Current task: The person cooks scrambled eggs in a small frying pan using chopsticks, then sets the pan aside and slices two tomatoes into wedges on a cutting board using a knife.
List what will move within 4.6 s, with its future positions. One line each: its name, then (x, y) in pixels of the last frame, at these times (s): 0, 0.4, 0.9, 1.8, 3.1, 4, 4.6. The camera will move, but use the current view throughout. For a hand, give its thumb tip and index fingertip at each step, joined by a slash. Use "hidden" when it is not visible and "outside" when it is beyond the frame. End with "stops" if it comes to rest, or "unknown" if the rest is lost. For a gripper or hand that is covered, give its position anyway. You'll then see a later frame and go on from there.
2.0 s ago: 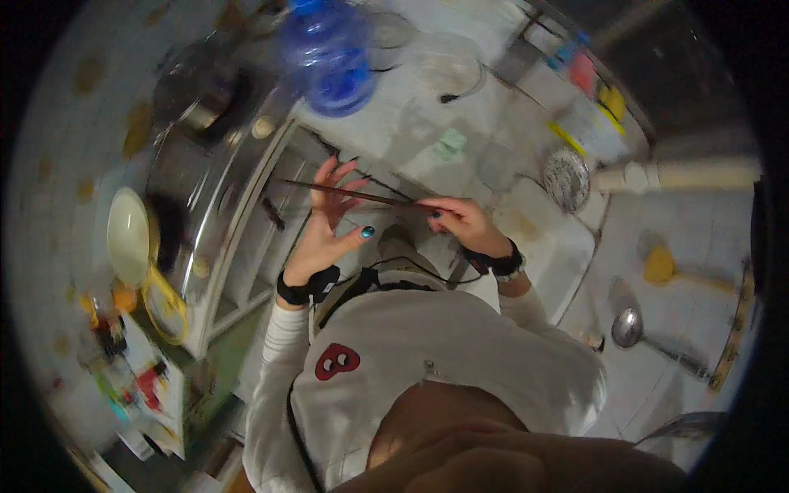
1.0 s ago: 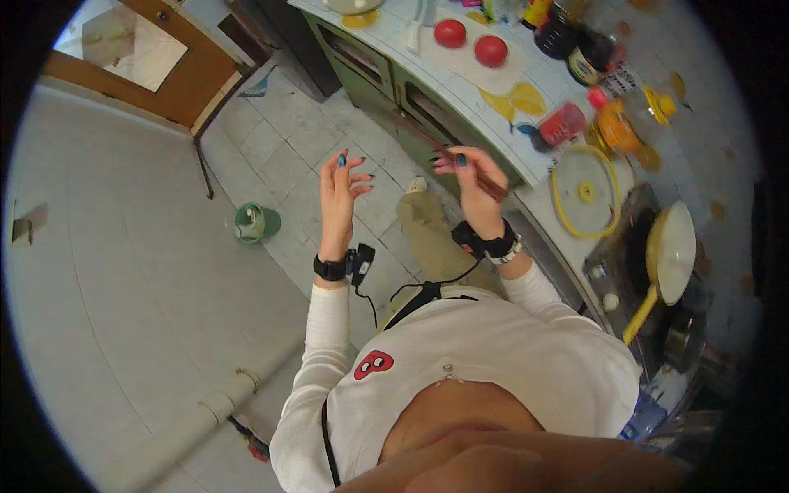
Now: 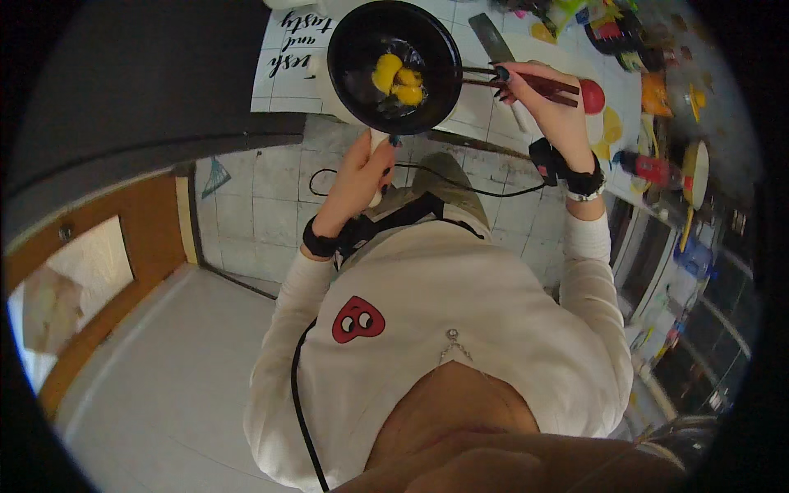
pair of dark brown wooden chopsticks: (503, 79) (489, 110) (496, 82) (473, 87) (461, 73) (471, 47) (460, 51)
small cream pan with black interior: (394, 69) (383, 92) (388, 68) (387, 50) (369, 29) (352, 12) (345, 3)
left hand: (390, 147)/(393, 150) (378, 149)/(379, 153) (383, 130)/(384, 130) (373, 118)/(370, 122) (357, 112)/(357, 112) (350, 102)/(351, 104) (345, 100)/(347, 104)
right hand: (512, 79)/(502, 66) (506, 106)/(497, 94) (506, 91)/(497, 81) (488, 81)/(478, 71) (476, 77)/(466, 66) (489, 51)/(477, 40) (486, 48)/(474, 39)

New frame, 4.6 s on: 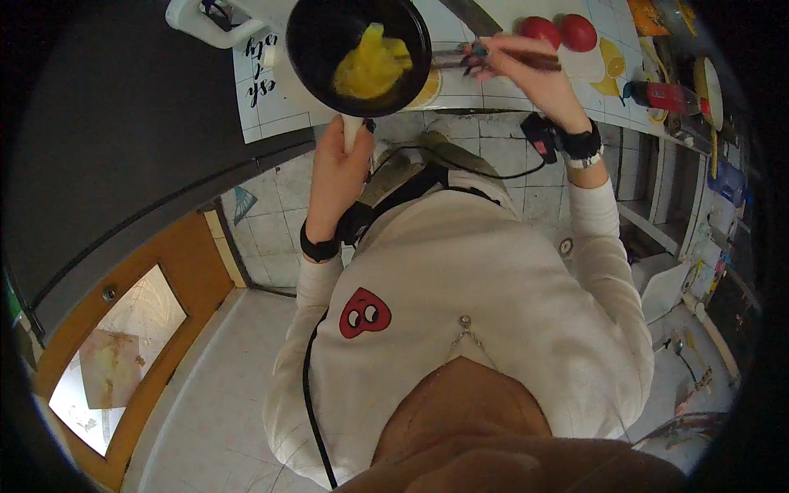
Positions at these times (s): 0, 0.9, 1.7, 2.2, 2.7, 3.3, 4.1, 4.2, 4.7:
pair of dark brown wooden chopsticks: (469, 58) (484, 43) (488, 55) (494, 60) (490, 83) (488, 65) (486, 79) (489, 59) (483, 82)
small cream pan with black interior: (357, 52) (365, 56) (377, 58) stops
right hand: (494, 50)/(477, 41) (507, 60)/(490, 51) (514, 55)/(498, 44) (521, 56)/(501, 46) (511, 64)/(494, 54) (510, 69)/(492, 63) (506, 74)/(488, 68) (511, 70)/(493, 63) (512, 67)/(494, 56)

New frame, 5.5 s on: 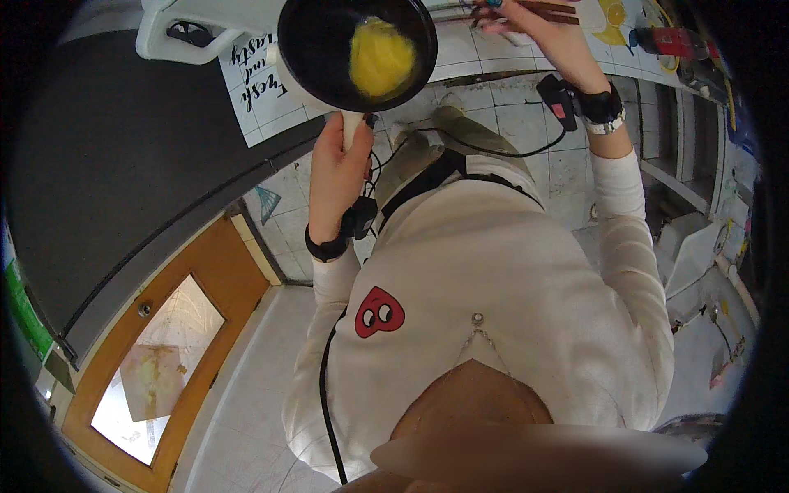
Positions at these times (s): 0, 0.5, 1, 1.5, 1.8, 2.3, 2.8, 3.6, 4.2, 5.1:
pair of dark brown wooden chopsticks: (481, 11) (476, 31) (474, 41) (491, 6) (483, 31) (480, 24) outside (487, 7) (498, 43) (490, 28)
small cream pan with black interior: (356, 47) (352, 46) (352, 47) (358, 42) (360, 42) (353, 35) (354, 33) (361, 32) (366, 36) (361, 30)
right hand: (503, 9)/(484, 2) (504, 13)/(513, 19) (494, 23)/(501, 30) (511, 4)/(515, 13) (509, 8)/(511, 14) (491, 5)/(492, 17) (497, 5)/(496, 13) (505, 11)/(499, 17) (516, 22)/(515, 28) (509, 21)/(506, 26)

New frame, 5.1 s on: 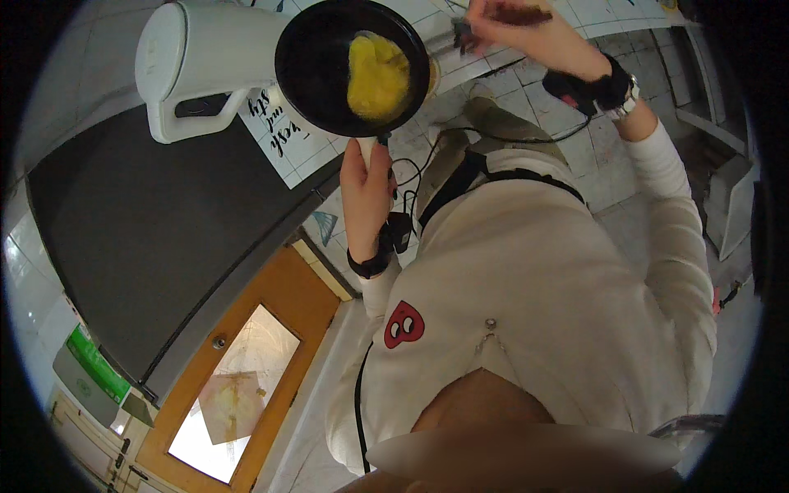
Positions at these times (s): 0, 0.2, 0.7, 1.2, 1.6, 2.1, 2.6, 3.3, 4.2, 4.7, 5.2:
pair of dark brown wooden chopsticks: (461, 37) (461, 36) (457, 9) (467, 36) (454, 39) (456, 14) (453, 24) (475, 7) (465, 42) outside (466, 48)
left hand: (381, 143)/(383, 146) (381, 143)/(382, 148) (378, 141)/(382, 141) (376, 142)/(381, 143) (373, 140)/(378, 138) (378, 139)/(380, 139) (380, 140)/(382, 138) (396, 144)/(402, 136) (388, 147)/(386, 143) stops
right hand: (475, 25)/(476, 28) (474, 24)/(477, 29) outside/(482, 1) (474, 8)/(475, 12) (466, 6)/(469, 15) (473, 11)/(476, 21) (472, 4)/(475, 11) outside (489, 34)/(486, 32) outside (490, 25)/(485, 29)

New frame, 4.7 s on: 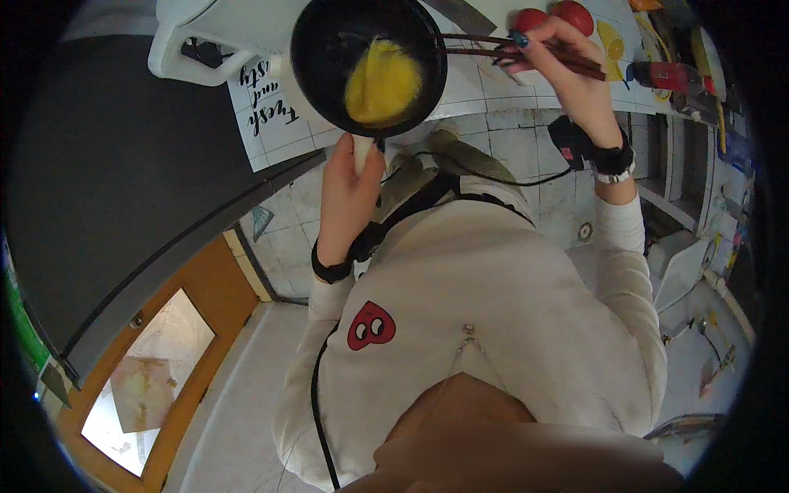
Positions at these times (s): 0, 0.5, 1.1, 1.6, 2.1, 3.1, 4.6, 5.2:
pair of dark brown wooden chopsticks: (496, 47) (485, 89) (491, 82) (489, 88) (503, 54) (506, 63) (491, 86) (493, 95)
small cream pan with black interior: (367, 67) (371, 72) (367, 72) (369, 69) (371, 67) (365, 68) (380, 80) (386, 83)
left hand: (377, 151)/(374, 146) (378, 153)/(376, 146) (376, 155)/(374, 146) (373, 153)/(373, 146) (377, 151)/(376, 148) (377, 151)/(384, 140) (390, 162)/(389, 148) (394, 164)/(392, 151)
right hand: (528, 47)/(524, 49) (513, 77)/(507, 79) (519, 66)/(524, 70) (514, 84)/(513, 87) (522, 57)/(525, 62) (550, 53)/(553, 57) (531, 70)/(524, 68) (519, 94)/(515, 92)

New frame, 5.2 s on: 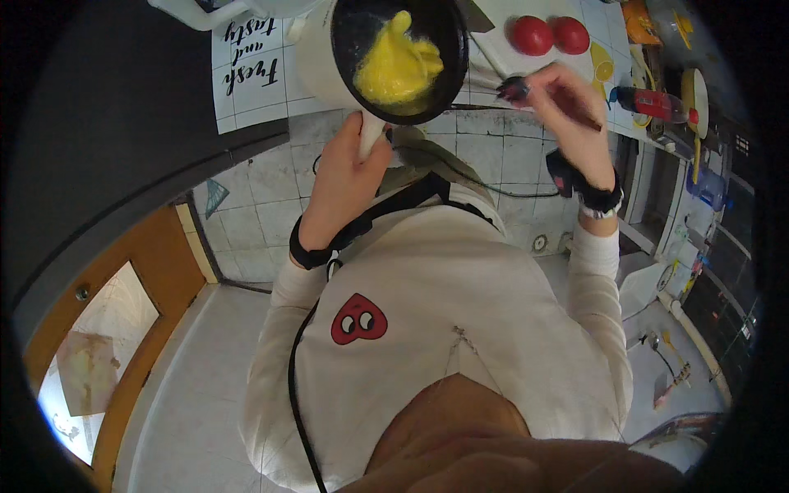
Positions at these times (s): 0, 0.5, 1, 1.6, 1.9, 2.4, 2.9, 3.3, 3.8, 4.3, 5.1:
pair of dark brown wooden chopsticks: (505, 90) (526, 69) (503, 87) (505, 89) (520, 58) (499, 82) (504, 69) (508, 69) (522, 58) (507, 78) (529, 48)
small cream pan with black interior: (391, 57) (386, 56) (382, 52) (377, 53) (377, 52) (379, 56) (375, 49) (383, 47) (387, 45) stops
left hand: (382, 143)/(380, 131) (378, 142)/(375, 130) (375, 136)/(373, 127) (371, 135)/(371, 125) (371, 138)/(371, 129) (370, 139)/(369, 129) (370, 137)/(370, 128) (375, 134)/(373, 127) (377, 131)/(375, 125) (375, 131)/(375, 124) (379, 124)/(377, 120)
right hand: (533, 95)/(529, 92) (539, 83)/(534, 80) (537, 87)/(531, 84) (537, 76)/(531, 71) (537, 77)/(532, 72) (539, 68)/(534, 66) (535, 75)/(526, 70) (543, 65)/(534, 62) (534, 71)/(530, 70) (539, 62)/(533, 60) (548, 54)/(546, 61)

